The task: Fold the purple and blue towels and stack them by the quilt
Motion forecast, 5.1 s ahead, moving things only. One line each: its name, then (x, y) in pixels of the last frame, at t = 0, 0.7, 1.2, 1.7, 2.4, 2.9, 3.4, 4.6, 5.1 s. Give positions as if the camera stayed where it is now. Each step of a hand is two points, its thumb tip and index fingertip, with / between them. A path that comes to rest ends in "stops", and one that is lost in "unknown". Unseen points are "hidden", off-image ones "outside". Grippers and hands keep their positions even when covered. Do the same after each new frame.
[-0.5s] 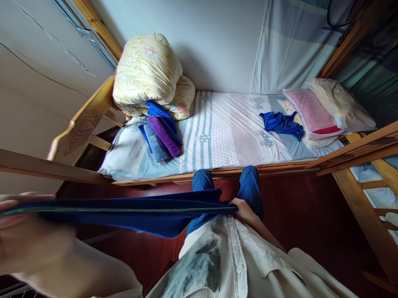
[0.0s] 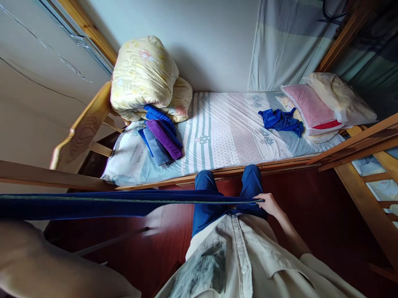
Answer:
blue towel with green trim: (131, 203) (205, 168) (223, 163) (230, 144) (225, 142) (227, 150) (227, 154) stops
right hand: (255, 200)/(252, 201) (299, 146)/(298, 144) (305, 147)/(305, 147) (278, 118)/(280, 119) (263, 148)/(261, 149) (267, 159)/(264, 160) (231, 150)/(229, 145) (255, 149)/(255, 144) (254, 149)/(255, 144)

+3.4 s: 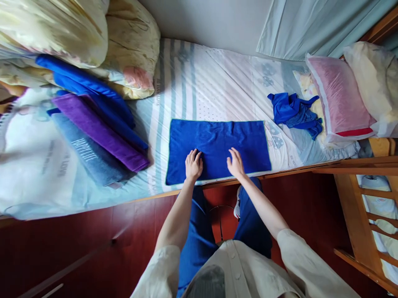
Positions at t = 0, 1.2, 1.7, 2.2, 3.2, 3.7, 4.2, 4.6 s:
left hand: (201, 158)/(202, 151) (199, 160)/(198, 151) (198, 160)/(197, 151) (195, 159)/(193, 151) (206, 138)/(201, 130) (207, 152)/(205, 143) stops
right hand: (228, 157)/(227, 148) (259, 152)/(260, 145) (258, 152)/(259, 145) (258, 153)/(259, 145) (257, 153)/(259, 145) (258, 152)/(259, 145) (260, 152)/(260, 144) (259, 148)/(261, 142)

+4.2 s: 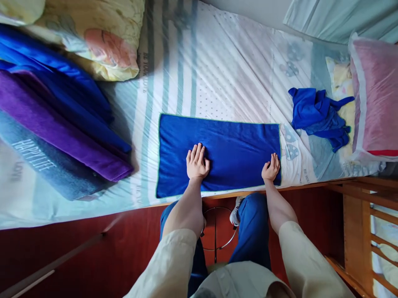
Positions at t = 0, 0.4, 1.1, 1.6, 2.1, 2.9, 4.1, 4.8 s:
left hand: (207, 158)/(205, 146) (209, 158)/(207, 145) (208, 158)/(206, 144) (207, 159)/(206, 144) (207, 159)/(205, 145) (208, 159)/(206, 144) (206, 158)/(204, 145) (217, 195)/(212, 182)
right hand: (269, 162)/(271, 152) (270, 158)/(272, 151) (229, 131)/(229, 120) (259, 132)/(260, 123) (268, 128)/(271, 120) (270, 128)/(274, 121) (239, 164)/(242, 153) (235, 181)/(239, 169)

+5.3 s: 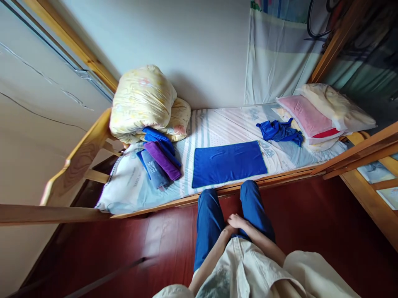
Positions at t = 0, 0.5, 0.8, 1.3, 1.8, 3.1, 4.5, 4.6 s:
blue towel with green trim: (228, 164) (228, 164) (228, 164) (228, 164) (228, 164) (227, 165) (235, 146) (236, 145)
right hand: (224, 202)/(225, 200) (234, 213)/(232, 220) (231, 206)/(229, 209) (234, 195)/(233, 194) (229, 184)/(228, 184) (231, 182)/(231, 184) (278, 144)/(276, 143) (281, 139)/(281, 137)

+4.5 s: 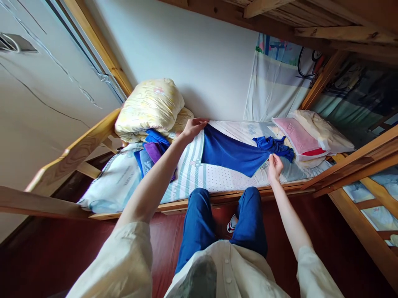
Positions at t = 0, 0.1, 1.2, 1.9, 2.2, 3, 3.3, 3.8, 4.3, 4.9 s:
blue towel with green trim: (233, 152) (234, 151) (234, 154) (226, 174) (225, 151) (223, 169) (223, 170) (223, 172) (221, 177) (219, 179)
left hand: (209, 123)/(208, 122) (208, 125)/(206, 121) (200, 131)/(191, 127) (196, 160)/(191, 159) (200, 138)/(195, 138) (202, 185)/(200, 183) (197, 187)/(196, 185) (200, 191)/(198, 188) (198, 194)/(194, 192) (200, 169)/(199, 169)
right hand: (270, 154)/(269, 153) (273, 149)/(273, 149) (279, 148)/(282, 144) (261, 162)/(262, 161) (253, 145)/(255, 145) (243, 181)/(244, 181) (245, 181)/(247, 182) (245, 184)/(247, 183) (240, 186)/(244, 185) (237, 166)/(237, 165)

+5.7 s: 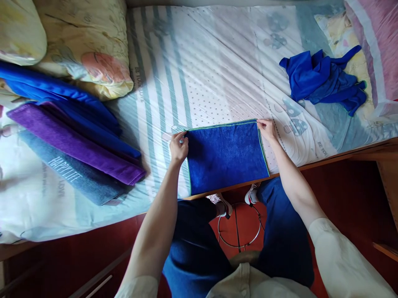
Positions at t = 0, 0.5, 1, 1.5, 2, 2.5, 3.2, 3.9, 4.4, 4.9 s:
left hand: (186, 137)/(186, 132) (183, 134)/(184, 130) (181, 131)/(181, 130) (206, 138)/(202, 127) (201, 167)/(194, 155) (198, 183)/(195, 174) (199, 185)/(197, 174) (194, 186)/(195, 174) (207, 188)/(207, 171) (204, 189)/(207, 171)
right hand: (256, 122)/(254, 120) (254, 122)/(254, 122) (255, 115)/(257, 117) (234, 134)/(233, 123) (260, 151)/(261, 146) (263, 167)/(264, 158) (261, 166)/(264, 157) (266, 167)/(269, 163) (262, 157)/(260, 149) (255, 175)/(246, 161)

